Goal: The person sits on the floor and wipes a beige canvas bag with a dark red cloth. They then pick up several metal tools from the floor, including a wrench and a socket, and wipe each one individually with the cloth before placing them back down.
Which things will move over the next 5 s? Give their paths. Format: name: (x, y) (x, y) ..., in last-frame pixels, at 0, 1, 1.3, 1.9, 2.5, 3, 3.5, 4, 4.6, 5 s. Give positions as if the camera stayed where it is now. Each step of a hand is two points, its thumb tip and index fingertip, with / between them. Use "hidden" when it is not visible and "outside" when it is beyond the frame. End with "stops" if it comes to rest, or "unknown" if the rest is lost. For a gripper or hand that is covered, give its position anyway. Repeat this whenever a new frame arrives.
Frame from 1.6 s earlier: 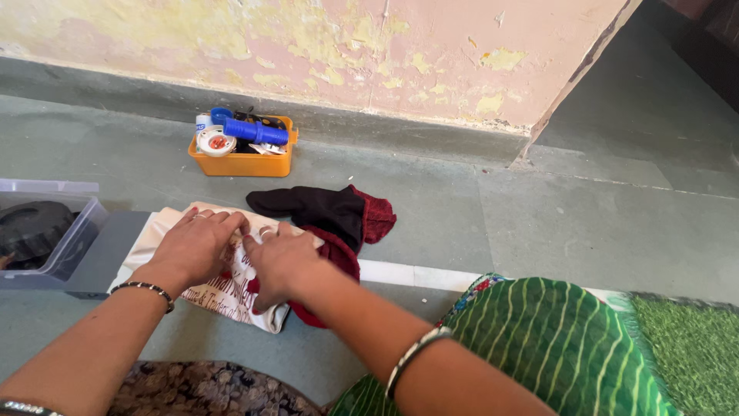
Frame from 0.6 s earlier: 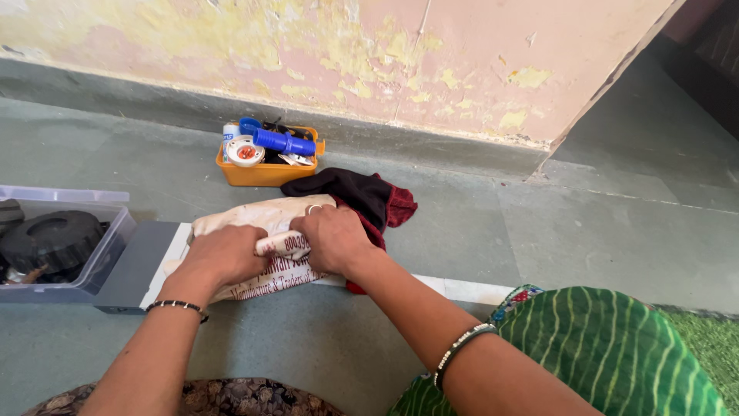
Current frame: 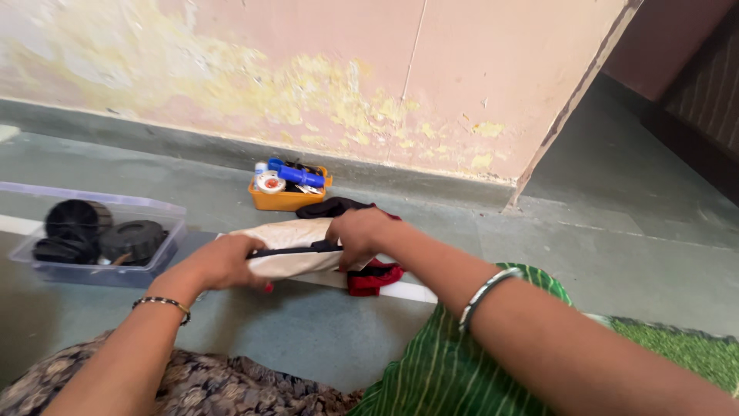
beige printed canvas bag: (289, 248) (270, 251) (269, 255) (279, 251) (279, 248) (273, 247) (268, 255) stops
left hand: (267, 289)/(267, 257) (261, 256)/(263, 236) (262, 247)/(262, 235) (248, 228)/(247, 228) (249, 220)/(245, 226) (225, 217)/(215, 198) (270, 255)/(262, 247) (263, 259)/(262, 239) (259, 255)/(261, 237) (256, 256)/(263, 240)
right hand: (347, 268)/(336, 243) (262, 243)/(256, 230) (268, 229)/(265, 221) (269, 222)/(276, 224) (264, 223)/(268, 229) (270, 222)/(275, 223) (290, 227)/(276, 229) (288, 230)/(284, 229) (268, 234)/(261, 208) (275, 241)/(279, 238)

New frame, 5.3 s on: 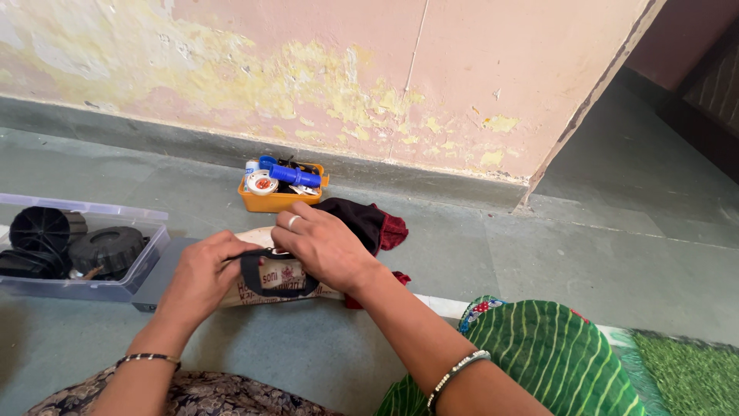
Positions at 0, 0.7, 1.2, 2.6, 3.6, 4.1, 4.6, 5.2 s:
beige printed canvas bag: (271, 269) (266, 263) (257, 268) (270, 274) (286, 290) (301, 312) (279, 312) (279, 311)
left hand: (247, 262)/(257, 247) (225, 252)/(233, 234) (284, 254)/(280, 241) (272, 259)/(272, 249) (302, 249)/(307, 192) (285, 271)/(289, 263) (261, 241)/(257, 227) (257, 252)/(248, 244)
right hand: (288, 250)/(286, 246) (317, 232)/(312, 222) (297, 240)/(289, 231) (346, 233)/(351, 234) (332, 233)/(326, 216) (334, 261)/(323, 251) (325, 240)/(312, 226) (310, 245)/(305, 228)

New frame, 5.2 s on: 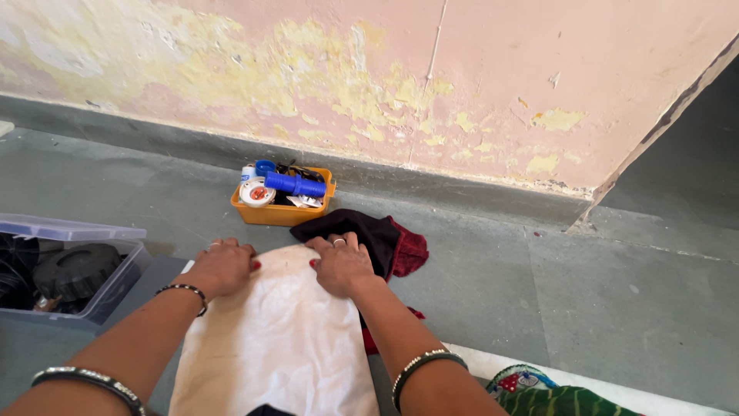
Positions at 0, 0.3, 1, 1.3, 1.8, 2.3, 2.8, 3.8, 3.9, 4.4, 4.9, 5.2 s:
beige printed canvas bag: (277, 335) (261, 351) (226, 319) (136, 344) (101, 391) outside outside (249, 349) (247, 343) (211, 338) (239, 338) (259, 336)
bunch of metal wrenches and sockets: hidden hidden hidden (283, 389) (332, 362) stops
left hand: (257, 265)/(250, 254) (247, 274)/(246, 264) (158, 175)/(181, 172) (97, 99)/(137, 95) (71, 88)/(118, 80) (122, 145)/(94, 49) (220, 171)/(239, 111) (200, 284)/(224, 288) (209, 292)/(226, 302) (184, 272)/(187, 264) (226, 290)/(243, 298) (230, 283)/(241, 286)
right hand: (313, 263)/(309, 241) (309, 265)/(321, 256) (313, 150)/(322, 149) (320, 49)/(316, 64) (300, 50)/(311, 61) (225, 17)/outside (182, 90)/(194, 54) (281, 266)/(288, 259) (269, 290)/(279, 276) (217, 302)/(252, 261) (257, 308)/(279, 260) (287, 282)/(305, 261)

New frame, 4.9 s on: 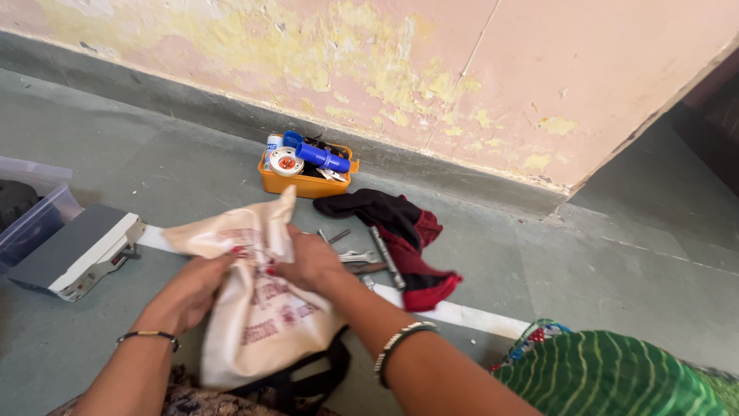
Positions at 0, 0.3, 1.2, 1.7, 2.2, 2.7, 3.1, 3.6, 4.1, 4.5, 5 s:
beige printed canvas bag: (263, 295) (292, 290) (266, 276) (260, 278) (268, 288) (284, 317) (246, 293) (253, 276) (257, 293) (274, 284) (247, 300)
dark red and black cloth: (398, 237) (398, 237) (407, 225) (412, 232) (408, 233) (322, 230) (262, 305) (243, 313) (259, 311) (260, 311) (319, 322)
left hand: (239, 253)/(251, 264) (247, 244)/(253, 250) (308, 278)/(309, 234) (320, 288)/(315, 243) (332, 277)/(318, 214) (276, 201)/(282, 185) (199, 255)/(200, 229) (212, 292)/(192, 245) (217, 299)/(203, 254) (223, 300)/(205, 256) (193, 346)/(192, 286)
right hand: (271, 271)/(290, 228) (309, 245)/(322, 228) (384, 254)/(375, 222) (392, 251)/(390, 235) (362, 239)/(359, 204) (312, 259)/(312, 178) (240, 254)/(255, 208) (227, 291)/(223, 254) (232, 294)/(230, 257) (242, 305)/(234, 262) (307, 279)/(283, 249)

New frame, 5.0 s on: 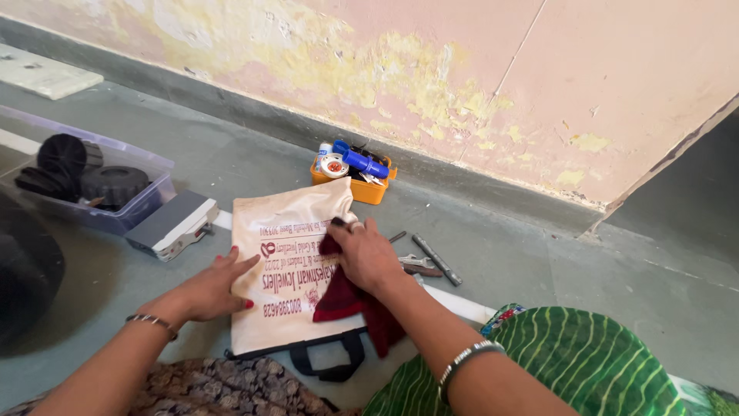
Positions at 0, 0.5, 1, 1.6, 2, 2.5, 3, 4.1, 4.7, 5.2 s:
beige printed canvas bag: (296, 268) (312, 259) (303, 265) (313, 263) (321, 260) (320, 265) (304, 263) (308, 291) (326, 292) (297, 302)
dark red and black cloth: (352, 287) (332, 300) (387, 286) (315, 298) (324, 297) (334, 305) (375, 280) (340, 268) (285, 266) (330, 256)
left hand: (250, 301)/(254, 254) (266, 321)/(263, 292) (264, 310)/(262, 275) (263, 317)/(264, 275) (251, 357)/(249, 356) (262, 306)/(257, 283) (256, 310)/(252, 285) (251, 311)/(251, 290) (243, 293)/(235, 255) (223, 278)/(223, 241)
right hand: (346, 255)/(329, 228) (292, 312)/(271, 277) (372, 278)/(358, 240) (284, 304)/(276, 263) (297, 303)/(284, 266) (276, 310)/(269, 272) (348, 263)/(337, 235) (338, 241)/(319, 211) (269, 275)/(248, 245) (323, 226)/(308, 193)

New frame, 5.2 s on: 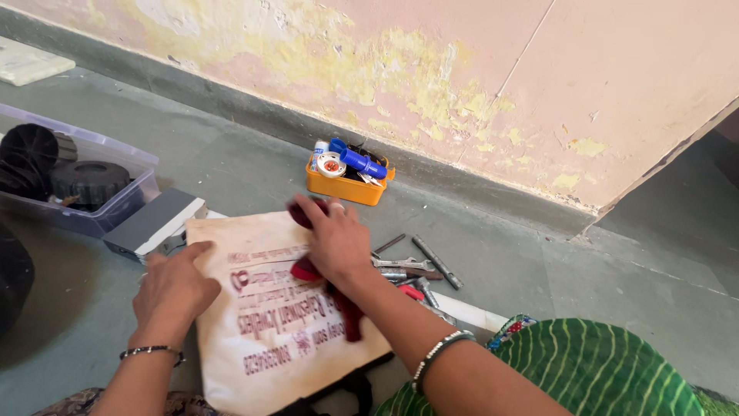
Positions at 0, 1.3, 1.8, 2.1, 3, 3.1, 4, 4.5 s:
beige printed canvas bag: (286, 314) (286, 315) (285, 317) (300, 316) (243, 301) (245, 287) (233, 293) (245, 245)
dark red and black cloth: (323, 266) (248, 254) (317, 259) (297, 278) (270, 298) (251, 320) (332, 305) (317, 268)
left hand: (205, 290)/(204, 249) (225, 305)/(212, 267) (230, 304)/(216, 260) (241, 328)/(245, 274) (209, 322)/(198, 268) (223, 348)/(230, 299) (276, 381)/(275, 308) (245, 194)/(255, 178)
right hand: (316, 234)/(301, 199) (214, 271)/(199, 231) (303, 259)/(280, 233) (280, 250)/(284, 222) (273, 280)/(266, 237) (235, 332)/(221, 284) (320, 313)/(324, 277) (323, 243)/(330, 203)

